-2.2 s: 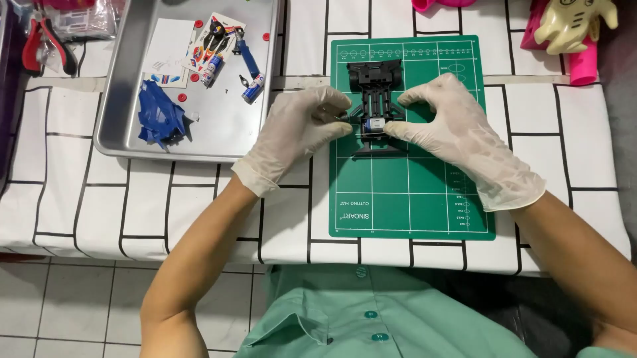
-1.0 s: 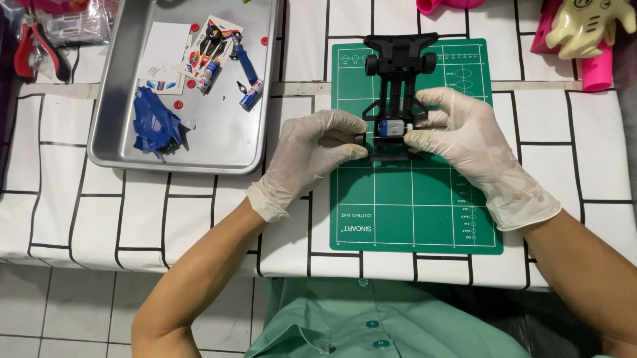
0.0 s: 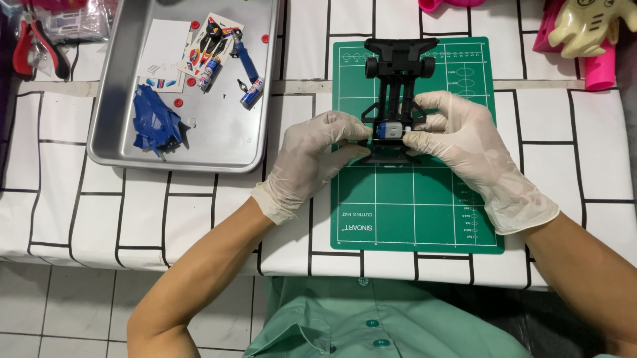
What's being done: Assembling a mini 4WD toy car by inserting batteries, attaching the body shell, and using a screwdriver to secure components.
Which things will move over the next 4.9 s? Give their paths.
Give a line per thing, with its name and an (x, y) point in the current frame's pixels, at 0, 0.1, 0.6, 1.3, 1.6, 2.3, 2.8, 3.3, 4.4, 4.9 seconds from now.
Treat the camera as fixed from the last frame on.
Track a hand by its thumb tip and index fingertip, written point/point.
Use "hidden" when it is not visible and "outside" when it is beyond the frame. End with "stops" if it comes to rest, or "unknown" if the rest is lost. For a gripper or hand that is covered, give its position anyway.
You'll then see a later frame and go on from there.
black toy car chassis: (396, 99) (396, 100) (397, 99) (393, 97) (389, 100) (388, 103) (386, 104) (389, 100) (383, 108) (384, 111)
left hand: (368, 149)/(374, 131) (369, 150)/(373, 132) (371, 147)/(371, 131) (374, 140)/(369, 119) (372, 143)/(370, 124) (370, 153)/(367, 131) (368, 150)/(365, 127) (374, 143)/(371, 117) (368, 147)/(368, 121) (362, 148)/(364, 130)
right hand: (398, 140)/(405, 105) (398, 140)/(405, 105) (396, 141)/(408, 104) (401, 134)/(404, 101) (402, 139)/(399, 103) (400, 142)/(399, 107) (402, 138)/(398, 109) (405, 134)/(410, 123) (404, 147)/(405, 123) (412, 150)/(409, 127)

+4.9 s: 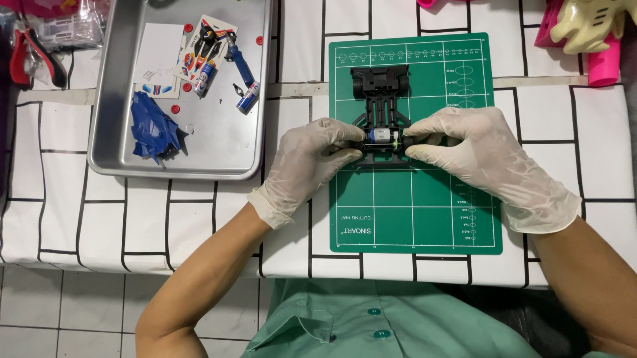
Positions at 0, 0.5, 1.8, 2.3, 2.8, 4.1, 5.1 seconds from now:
blue and white AA battery: (204, 79) (204, 79) (204, 79) (204, 79) (204, 79) hidden (385, 124)
left hand: (360, 153)/(361, 136) (354, 147)/(357, 138) (356, 152)/(357, 139) (357, 152)/(357, 141) (355, 149)/(353, 136) (222, 75)/(217, 32) (393, 117)/(387, 96)
right hand: (410, 154)/(407, 131) (409, 143)/(410, 132) (410, 150)/(404, 136) (408, 148)/(403, 136) (413, 145)/(412, 135) (433, 114)/(432, 110) (395, 140)/(389, 119)

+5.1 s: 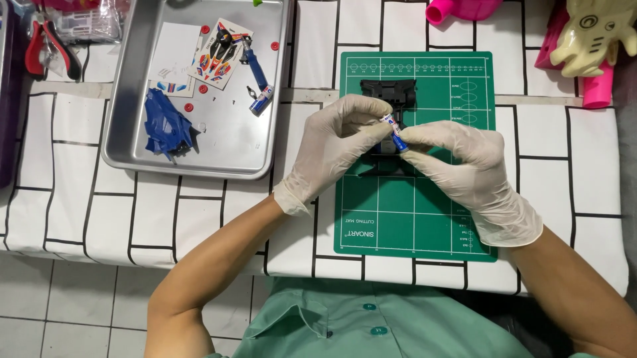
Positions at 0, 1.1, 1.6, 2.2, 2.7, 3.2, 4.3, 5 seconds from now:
blue and white AA battery: (394, 133) (393, 120) stops
blue and white AA battery: (262, 100) (262, 100) (262, 100) (262, 100) (263, 96) (279, 85) (392, 130) (377, 126)
left hand: (403, 127)/(397, 107) (392, 163)/(393, 134) (393, 168)/(391, 137) (391, 157)/(382, 112) (262, 109)/(247, 98) (274, 94)/(273, 79) (381, 161)/(372, 128) (376, 163)/(380, 143)
right hand: (403, 149)/(398, 129) (401, 130)/(393, 119) (402, 133)/(395, 131) (416, 137)/(395, 138) (424, 135)/(397, 129) (453, 125)/(427, 111) (399, 135)/(400, 122) (386, 138)/(374, 128)

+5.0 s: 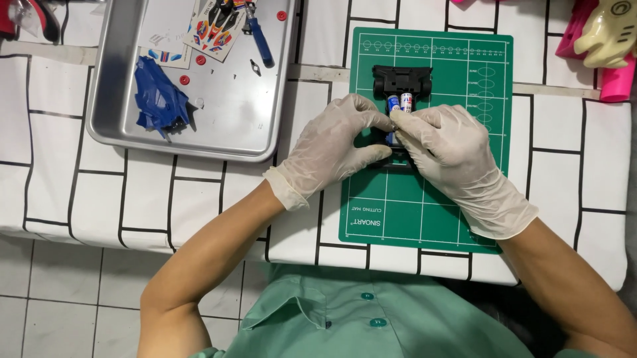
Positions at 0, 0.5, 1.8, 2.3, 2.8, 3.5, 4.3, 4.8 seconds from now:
black toy car chassis: (399, 118) (400, 119) (400, 120) (401, 120) (406, 115) (406, 121) (411, 133) (411, 133)
blue and white AA battery: (406, 107) (407, 108) (406, 112) (407, 113) (414, 111) (414, 120) (418, 134) (417, 133)
blue and white AA battery: (393, 109) (395, 109) (394, 111) (399, 113) (406, 109) (405, 119) (409, 132) (408, 132)
left hand: (387, 149)/(393, 128) (387, 150)/(392, 131) (388, 156)/(380, 105) (398, 124)/(361, 50) (413, 118)/(404, 110) (417, 132)/(403, 127) (423, 147)/(418, 134) (423, 146)/(414, 138)
right hand: (403, 123)/(392, 112) (401, 120)/(395, 113) (442, 106)/(424, 91) (426, 128)/(427, 87) (425, 123)/(463, 83) (465, 98)/(478, 67) (445, 111)/(439, 69) (443, 110)/(439, 70)

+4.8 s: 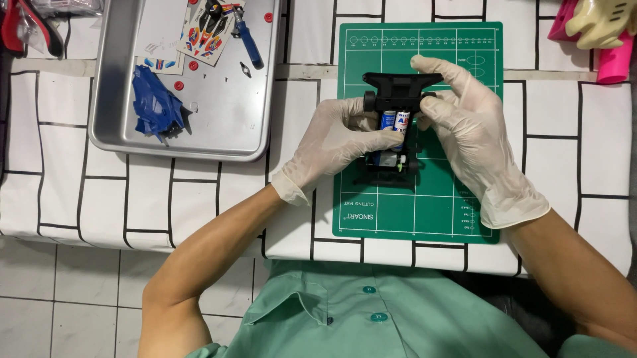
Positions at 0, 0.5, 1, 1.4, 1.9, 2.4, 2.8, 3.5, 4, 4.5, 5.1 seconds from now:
black toy car chassis: (395, 125) (401, 131) (397, 131) (397, 131) (397, 131) (400, 131) (398, 125) (397, 116) (401, 97) (421, 90) (444, 78)
blue and white AA battery: (401, 125) (408, 133) (404, 132) (404, 132) (404, 133) (407, 133) (404, 124) (403, 116) (406, 95) (429, 86) (453, 76)
blue and white AA battery: (388, 124) (395, 131) (391, 131) (391, 131) (391, 131) (394, 131) (391, 122) (391, 114) (393, 95) (415, 86) (438, 75)
black rubber tire: (213, 9) (213, 9) (213, 9) (213, 9) (213, 9) (213, 9) (213, 9) (213, 9) (213, 9) (213, 9) (311, 44)
small black wheel with axle: hidden hidden hidden hidden hidden hidden hidden (366, 151) (377, 142) (389, 133) (406, 122)
left hand: (404, 137)/(397, 129) (408, 146)/(384, 143) (405, 145)/(392, 139) (406, 146)/(392, 139) (405, 146)/(395, 137) (407, 145)/(378, 145) (399, 140)/(384, 83) (388, 130)/(362, 54) (384, 107)/(361, 48) (226, 3)/outside (313, 50)/(314, 26)
right hand: (422, 100)/(420, 61) (416, 106)/(405, 71) (412, 109)/(409, 79) (413, 109)/(408, 83) (413, 109)/(407, 83) (415, 106)/(403, 81) (422, 99)/(422, 63) (413, 107)/(448, 39) (383, 148)/(389, 91) (402, 136)/(410, 82) (416, 123)/(435, 71)

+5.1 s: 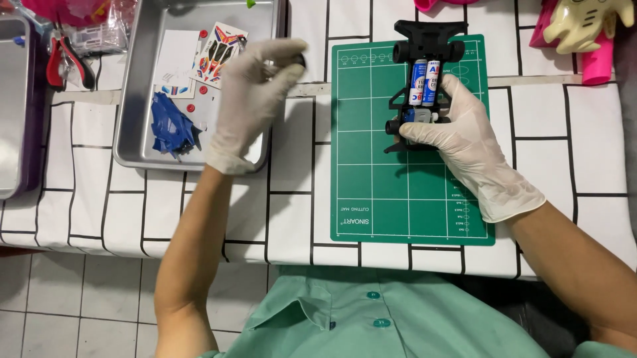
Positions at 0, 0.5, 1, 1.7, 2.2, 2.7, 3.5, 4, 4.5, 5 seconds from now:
black toy car chassis: (423, 86) (422, 87) (420, 92) (420, 94) (422, 92) (417, 94) (414, 102) (411, 102) (402, 94) (397, 98)
blue and white AA battery: (431, 83) (428, 86) (427, 93) (427, 98) (428, 95) (424, 98) (420, 107) (417, 108) (409, 96) (403, 98)
blue and white AA battery: (417, 83) (416, 87) (412, 94) (413, 99) (414, 96) (409, 99) (406, 108) (403, 109) (395, 96) (390, 99)
black rubber tire: (297, 62) (373, 126) (371, 127) (371, 128) (372, 123) (375, 129) (373, 133) (372, 135) (371, 128) (365, 131)
small black wheel with axle: (391, 127) (386, 129) (383, 132) (382, 135) (383, 131) (382, 135) (380, 139) (378, 140) (375, 132) (368, 134)
left hand: (302, 67)/(301, 46) (376, 144)/(376, 115) (375, 146)/(372, 121) (375, 148)/(372, 124) (374, 143)/(376, 120) (373, 146)/(373, 125) (378, 152)/(373, 133) (376, 155)/(372, 137) (372, 143)/(376, 123) (369, 139)/(374, 123)
right hand: (399, 128)/(416, 79) (391, 131)/(414, 81) (388, 135)/(414, 86) (388, 139)/(413, 94) (389, 134)/(417, 89) (390, 139)/(414, 89) (385, 144)/(412, 96) (383, 145)/(408, 100) (386, 142)/(399, 94) (421, 136)/(411, 95)

